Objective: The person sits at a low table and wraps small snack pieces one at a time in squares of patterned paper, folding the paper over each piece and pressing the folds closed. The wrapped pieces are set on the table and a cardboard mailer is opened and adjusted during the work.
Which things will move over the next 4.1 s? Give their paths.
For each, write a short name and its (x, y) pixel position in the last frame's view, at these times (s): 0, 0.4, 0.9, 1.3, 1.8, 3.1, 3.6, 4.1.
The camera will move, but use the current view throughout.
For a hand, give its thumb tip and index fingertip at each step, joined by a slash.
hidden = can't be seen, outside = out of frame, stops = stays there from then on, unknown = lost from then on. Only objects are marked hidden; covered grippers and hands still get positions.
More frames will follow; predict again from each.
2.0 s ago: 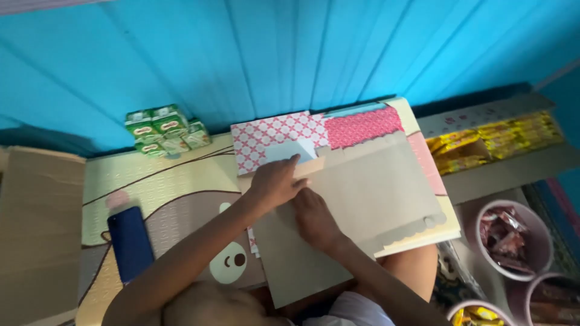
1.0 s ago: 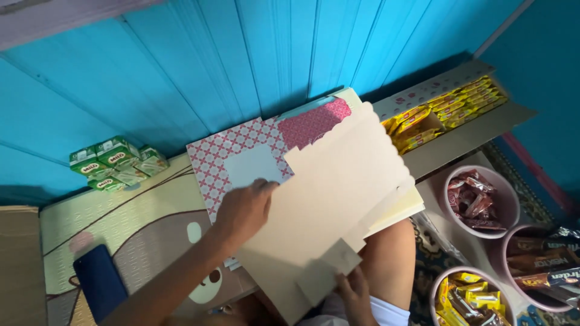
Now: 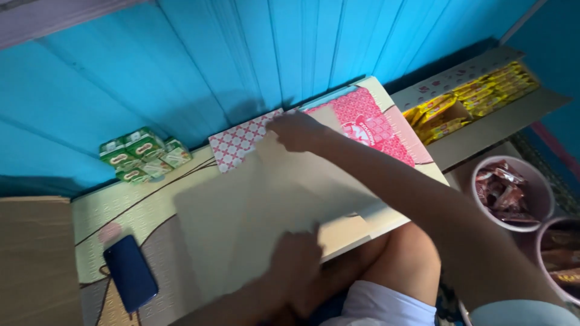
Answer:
flat cardboard box blank with pink patterned side: (270, 204) (270, 194) (271, 192) (271, 185) stops
left hand: (318, 251)/(312, 227) (322, 243)/(317, 219) (329, 223)/(322, 206) (311, 199)/(313, 197) (324, 208)/(320, 199) (308, 203)/(302, 197) (303, 205)/(303, 196) (302, 210)/(302, 199)
right hand: (281, 140)/(271, 130) (359, 143)/(353, 127) (363, 245)/(358, 224) (335, 240)/(337, 213) (325, 235)/(333, 203) (320, 227)/(325, 205) (317, 231)/(319, 222) (314, 232)/(318, 207)

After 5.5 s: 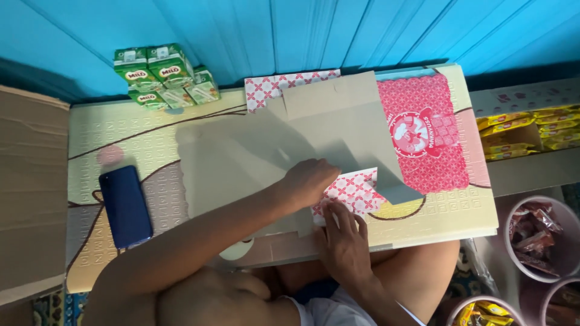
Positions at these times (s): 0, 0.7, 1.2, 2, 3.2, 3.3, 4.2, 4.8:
right hand: (318, 230)/(324, 203) (308, 234)/(313, 211) (314, 231)/(322, 204) (328, 225)/(338, 198) (343, 218)/(356, 193) (343, 217)/(356, 193) (330, 228)/(338, 204) (306, 236)/(318, 206)

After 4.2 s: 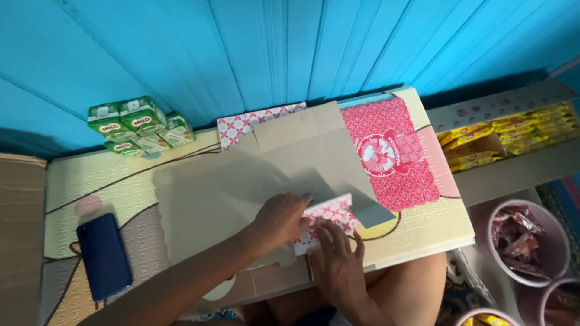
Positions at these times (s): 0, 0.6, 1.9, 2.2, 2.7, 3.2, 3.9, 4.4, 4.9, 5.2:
flat cardboard box blank with pink patterned side: (267, 190) (270, 189) (269, 190) (266, 191) (265, 191) (267, 187) (269, 190) (265, 192) (268, 198) (289, 213)
left hand: (307, 221)/(302, 206) (290, 221)/(297, 204) (290, 226)/(293, 218) (287, 223)/(286, 223) (288, 227)/(292, 216) (290, 220)/(293, 214) (292, 219)/(294, 212) (294, 222)/(293, 215) (301, 262)/(311, 232) (292, 271)/(295, 226)
right hand: (311, 254)/(316, 229) (290, 265)/(297, 233) (301, 263)/(310, 232) (314, 257)/(328, 225) (318, 253)/(328, 221) (302, 259)/(312, 226) (284, 267)/(292, 240) (307, 259)/(322, 229) (330, 243)/(338, 216) (361, 237)/(368, 230)

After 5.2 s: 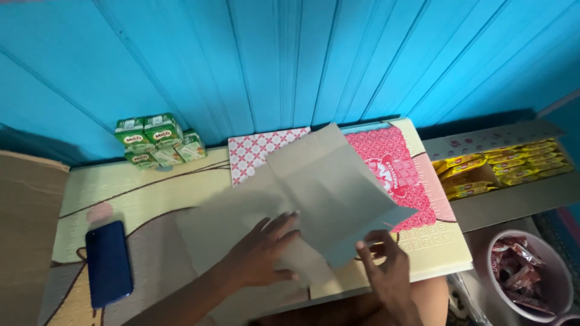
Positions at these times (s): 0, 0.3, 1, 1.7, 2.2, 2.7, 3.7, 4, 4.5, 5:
flat cardboard box blank with pink patterned side: (292, 222) (312, 238) (321, 253) (319, 240) (321, 243) (322, 244) (323, 244) (324, 244) (321, 238) (322, 236)
left hand: (293, 277)/(297, 233) (284, 279)/(290, 241) (309, 312)/(324, 289) (283, 224)/(273, 197) (297, 222)/(285, 200) (308, 224)/(294, 199) (322, 225)/(313, 198) (324, 228)/(313, 197) (293, 224)/(292, 198) (296, 224)/(281, 196)
right hand: (358, 246)/(365, 241) (386, 244)/(399, 235) (334, 187)/(325, 166) (285, 180)/(276, 153) (306, 187)/(297, 179) (319, 187)/(308, 182) (323, 191)/(310, 188) (318, 187)/(303, 180) (293, 195)/(281, 184) (275, 192)/(268, 188)

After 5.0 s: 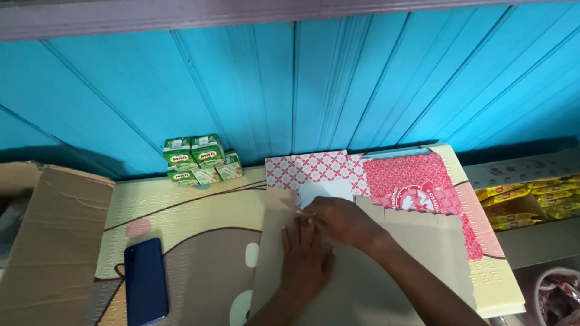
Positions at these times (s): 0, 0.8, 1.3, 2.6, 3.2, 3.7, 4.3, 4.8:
left hand: (331, 254)/(316, 224) (333, 252)/(330, 228) (352, 263)/(344, 230) (347, 258)/(327, 226) (350, 260)/(329, 225) (349, 259)/(337, 228) (351, 258)/(347, 229) (337, 315)/(330, 287)
right hand: (314, 221)/(306, 216) (353, 221)/(345, 219) (361, 225)/(348, 221) (320, 224)/(310, 219) (345, 212)/(335, 207) (359, 220)/(349, 212) (356, 229)/(345, 220) (336, 218)/(327, 209)

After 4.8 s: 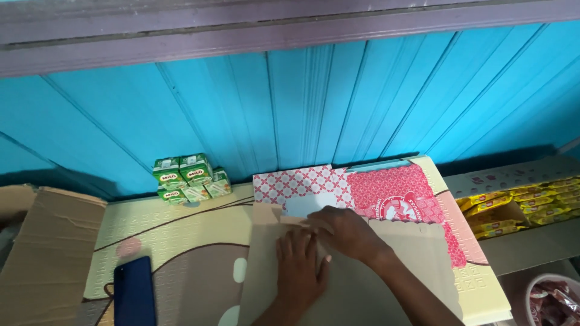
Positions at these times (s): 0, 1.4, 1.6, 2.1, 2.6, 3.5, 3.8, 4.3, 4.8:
left hand: outside/(320, 301) (341, 270)/(328, 239) (348, 271)/(331, 240) (347, 272)/(332, 242) (322, 266)/(315, 241) (331, 275)/(310, 239) (335, 278)/(312, 240) (346, 270)/(325, 236) (341, 268)/(330, 238)
right hand: (323, 230)/(314, 222) (344, 232)/(334, 229) (341, 234)/(332, 230) (334, 231)/(328, 230) (318, 236)/(306, 225) (327, 227)/(320, 222) (335, 234)/(327, 229) (348, 229)/(331, 222) (350, 228)/(333, 222)

